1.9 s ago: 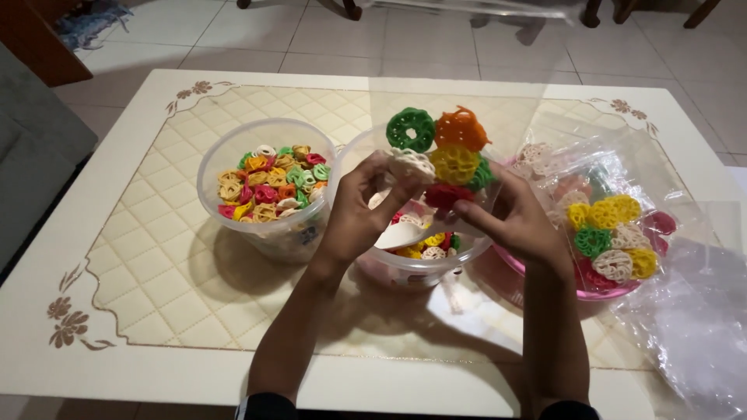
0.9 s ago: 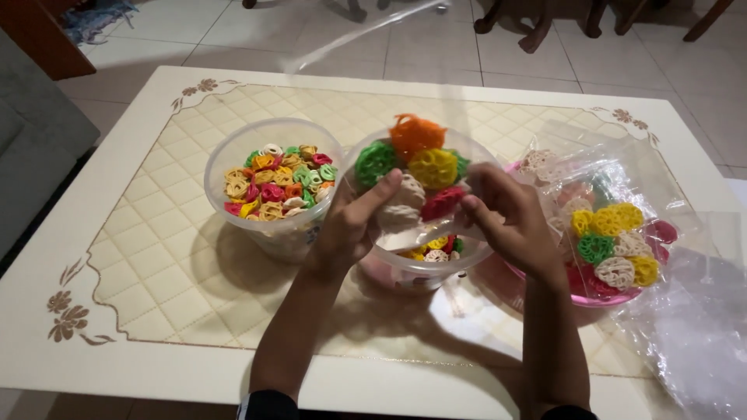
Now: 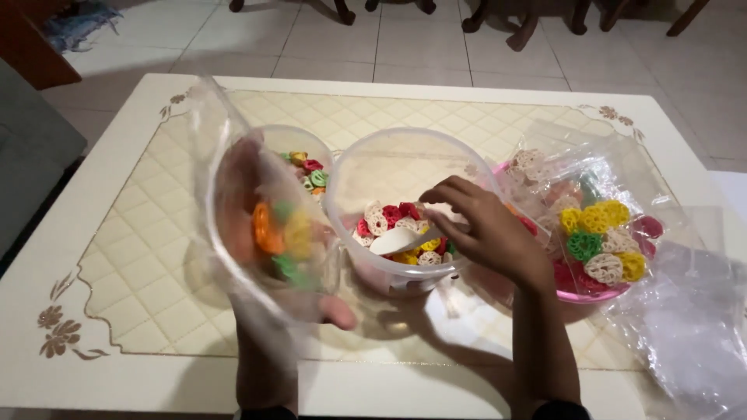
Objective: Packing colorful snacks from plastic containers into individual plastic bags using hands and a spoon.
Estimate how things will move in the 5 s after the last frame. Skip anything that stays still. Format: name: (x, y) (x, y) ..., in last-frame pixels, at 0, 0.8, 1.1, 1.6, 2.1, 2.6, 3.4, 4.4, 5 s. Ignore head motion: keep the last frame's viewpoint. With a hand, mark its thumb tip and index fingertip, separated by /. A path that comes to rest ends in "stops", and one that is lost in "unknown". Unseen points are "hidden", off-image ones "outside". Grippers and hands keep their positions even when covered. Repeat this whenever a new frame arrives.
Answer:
clear plastic bag of colorful snacks: (266, 228) (350, 192) (356, 192) (348, 179) (356, 183) (346, 179) (346, 179) (352, 180) (352, 180)
white plastic spoon: (405, 240) (406, 234) (406, 233) (397, 191) (454, 132) (416, 219) (387, 191) (448, 111) (398, 238)
white lattice cracker: hidden hidden hidden (368, 186) (409, 131) (327, 200) (328, 201) (335, 202) hidden
yellow lattice cracker: hidden hidden hidden hidden hidden hidden (359, 188) (391, 146) (347, 192)
left hand: (349, 319)/(234, 166) (381, 242)/(302, 135) (387, 248)/(317, 136) (368, 209)/(310, 133) (386, 208)/(327, 145) (380, 203)/(310, 135) (380, 206)/(311, 137) (386, 206)/(318, 143) (389, 209)/(321, 142)
right hand: (425, 214)/(422, 209) (461, 189)/(457, 205) (447, 207)/(444, 216) (452, 201)/(430, 187) (513, 158)/(490, 129) (447, 205)/(441, 213) (434, 198)/(422, 194) (501, 142)/(486, 104) (422, 222)/(413, 228)

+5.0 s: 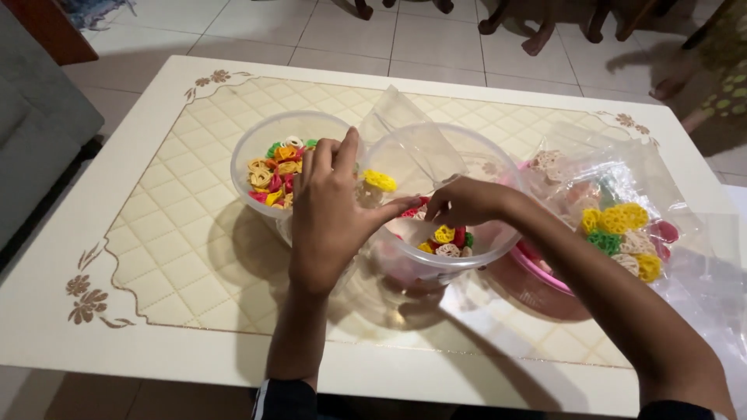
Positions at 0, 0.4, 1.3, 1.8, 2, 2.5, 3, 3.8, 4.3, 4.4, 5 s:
white plastic spoon: (418, 231) (425, 180) (505, 124) (478, 150) (427, 209) (432, 194) (520, 111) (456, 156) (427, 177) (430, 172) (497, 170)
yellow lattice cracker: (379, 181) (376, 178) (373, 181) (370, 191) (370, 193) (371, 195) (370, 197) hidden hidden hidden hidden
red lattice cracker: hidden (394, 169) (474, 130) (383, 176) (384, 178) (385, 180) (381, 181) (374, 186) stops
red lattice cracker: hidden hidden hidden hidden hidden hidden (469, 94) (402, 178) stops
white lattice cracker: hidden hidden hidden hidden hidden hidden hidden hidden hidden (395, 160) (453, 166)
left hand: (421, 200)/(356, 130) (417, 198)/(354, 129) (414, 194)/(354, 134) (419, 197)/(353, 133) (420, 196)/(355, 133) (423, 203)/(357, 131) (420, 199)/(365, 142) (423, 202)/(360, 136) stops
right hand: (441, 217)/(431, 223) (478, 184)/(461, 174) (562, 146)/(540, 121) (515, 163)/(491, 154) (458, 203)/(453, 206) (448, 198)/(438, 195) (561, 149)/(544, 113) (433, 214)/(425, 218) (466, 187)/(452, 176) (476, 185)/(460, 168) (549, 177)/(526, 162)

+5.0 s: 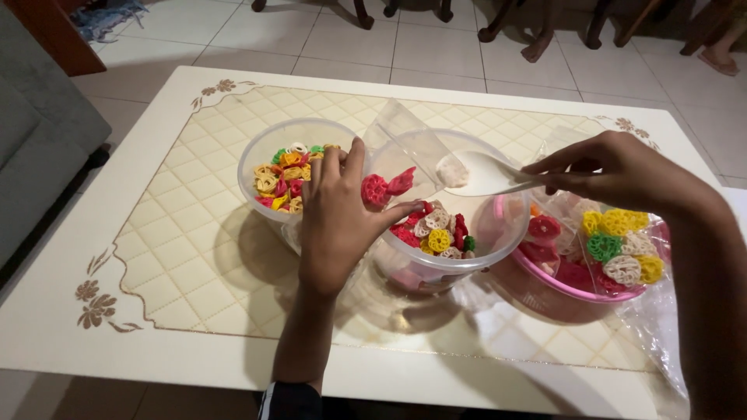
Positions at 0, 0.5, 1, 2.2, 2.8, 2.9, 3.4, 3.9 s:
clear plastic bag of colorful snacks: (391, 177) (391, 177) (393, 178) (398, 179) (416, 183) (426, 188) (487, 208) (473, 201)
white plastic spoon: (496, 176) (498, 109) (411, 232) (510, 118) (456, 234) (456, 234) hidden hidden
red lattice cracker: (375, 190) (374, 190) (377, 197) (379, 198) (395, 202) hidden hidden hidden
red lattice cracker: (400, 182) (400, 186) (405, 186) (401, 192) (420, 197) hidden hidden hidden
white lattice cracker: (453, 173) (420, 160) (388, 176) (386, 178) (398, 180) (406, 187) (473, 214) (467, 203)
white lattice cracker: hidden hidden hidden (417, 174) (436, 173) (442, 179) (506, 182) (483, 159)
left hand: (424, 205)/(361, 144) (426, 208)/(360, 144) (428, 208)/(364, 142) (431, 208)/(366, 143) (448, 214)/(373, 136) (460, 227)/(375, 137) (474, 222)/(451, 143) (475, 221)/(461, 162)
right hand: (547, 182)/(525, 168) (551, 144)/(530, 112) (436, 223)/(425, 227) (558, 161)/(539, 124) (479, 211)/(447, 202) (465, 209)/(449, 200) (552, 181)/(528, 184) (496, 213)/(491, 175)

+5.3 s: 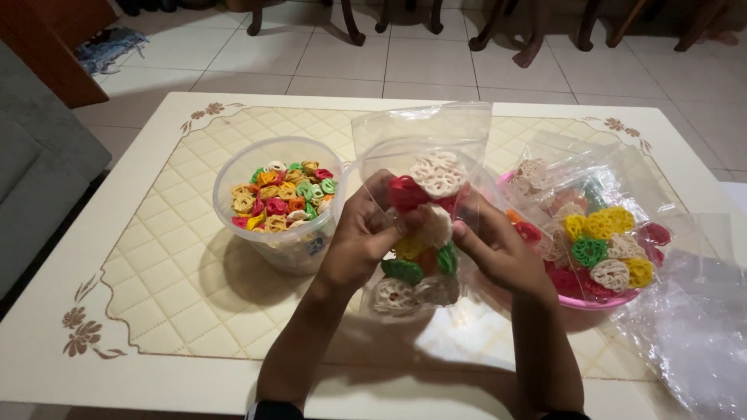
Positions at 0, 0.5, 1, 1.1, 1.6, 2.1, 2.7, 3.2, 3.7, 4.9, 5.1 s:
clear plastic bag of colorful snacks: (420, 210) (421, 209) (436, 207) (448, 200) (433, 190) (428, 189) (445, 149) (441, 166) (430, 176) (446, 203) (453, 207)
white lattice cracker: (432, 224) (438, 238) (445, 240) (448, 223) (428, 211) (428, 213) (432, 184) (433, 201) (428, 195) (437, 230) (445, 241)
white lattice cracker: (438, 174) (407, 184) (419, 184) (435, 159) (418, 153) (413, 153) (435, 126) (430, 136) (421, 138) (457, 172) (458, 182)
left hand: (425, 214)/(420, 188) (446, 232)/(439, 185) (444, 255)/(438, 181) (445, 252)/(436, 181) (430, 235)/(422, 168) (423, 229)/(414, 169) (428, 220)/(404, 155) (432, 241)/(422, 196) (423, 230)/(425, 194) (437, 255)/(439, 222) (442, 252)/(443, 237)
right hand: (446, 227)/(428, 211) (455, 211)/(436, 181) (466, 204)/(457, 181) (472, 192)/(464, 170) (443, 217)/(454, 198) (446, 245)/(449, 188) (440, 223)/(466, 134) (441, 246)/(452, 194) (457, 220)/(452, 199) (444, 264)/(472, 263) (451, 267)/(468, 257)

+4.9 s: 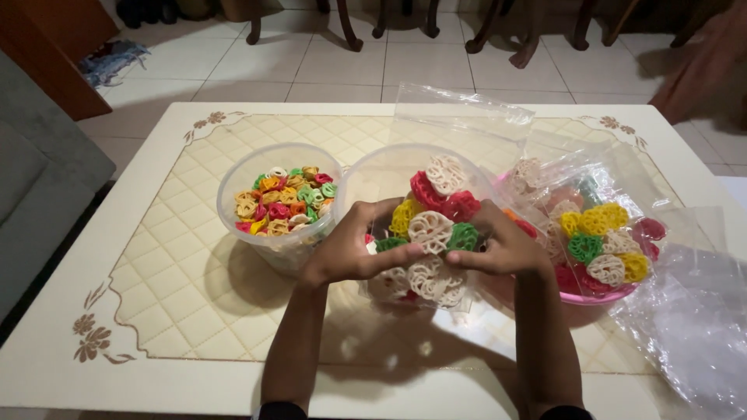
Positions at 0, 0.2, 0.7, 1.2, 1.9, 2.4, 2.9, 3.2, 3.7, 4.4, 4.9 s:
clear plastic bag of colorful snacks: (438, 205) (444, 209) (438, 202) (436, 210) (437, 208) (435, 207) (427, 202) (427, 200) (425, 218) (423, 228) (426, 227)
white lattice cracker: (430, 231) (437, 242) (431, 228) (432, 236) (434, 234) (431, 232) (432, 225) (429, 228) (426, 253) (418, 259) (418, 261)
white lattice cracker: (447, 175) (449, 184) (449, 176) (445, 183) (448, 170) (458, 185) (452, 187) (453, 190) (451, 212) (444, 225) (447, 228)
left hand: (430, 255)/(431, 223) (433, 251)/(435, 237) (437, 251)/(438, 223) (436, 249)/(431, 226) (438, 248)/(435, 234) (435, 243)/(427, 242) (433, 233)/(427, 230) (431, 243)/(431, 218) (423, 238)/(425, 213) (419, 239)/(421, 220) (420, 241)/(424, 220)
right hand: (438, 264)/(465, 262) (444, 266)/(462, 257) (457, 249)/(458, 238) (462, 218)/(455, 227) (450, 224)/(459, 243) (451, 253)/(460, 241) (447, 222)/(451, 235) (448, 221)/(447, 228) (454, 236)/(447, 220) (461, 226)/(466, 221) (455, 237)/(470, 243)

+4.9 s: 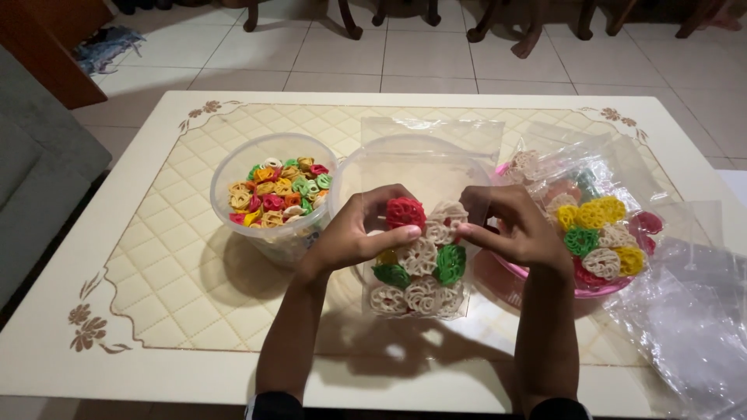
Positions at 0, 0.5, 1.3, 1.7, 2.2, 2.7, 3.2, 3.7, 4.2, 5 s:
clear plastic bag of colorful snacks: (425, 222) (427, 221) (435, 217) (434, 216) (437, 211) (429, 216) (432, 196) (436, 177) (428, 178) (433, 189)
white lattice cracker: (417, 255) (424, 256) (429, 247) (433, 242) (426, 244) (431, 238) (430, 223) (431, 194) (425, 198) (424, 210)
white lattice cracker: (446, 223) (444, 219) (458, 213) (456, 207) (440, 207) (451, 209) (453, 194) (456, 168) (442, 173) (438, 180)
left hand: (419, 236)/(423, 214) (425, 235)/(425, 219) (430, 224)/(422, 216) (429, 222)/(424, 214) (412, 237)/(421, 212) (422, 226)/(417, 206) (421, 210)/(415, 196) (431, 225)/(422, 185) (427, 218)/(424, 200) (433, 229)/(428, 231)
right hand: (454, 232)/(470, 239) (456, 227)/(468, 236) (457, 217)/(439, 203) (451, 220)/(432, 197) (441, 212)/(456, 213) (454, 214)/(437, 205) (459, 218)/(446, 179) (456, 209)/(460, 180) (453, 220)/(453, 199) (445, 218)/(448, 224)

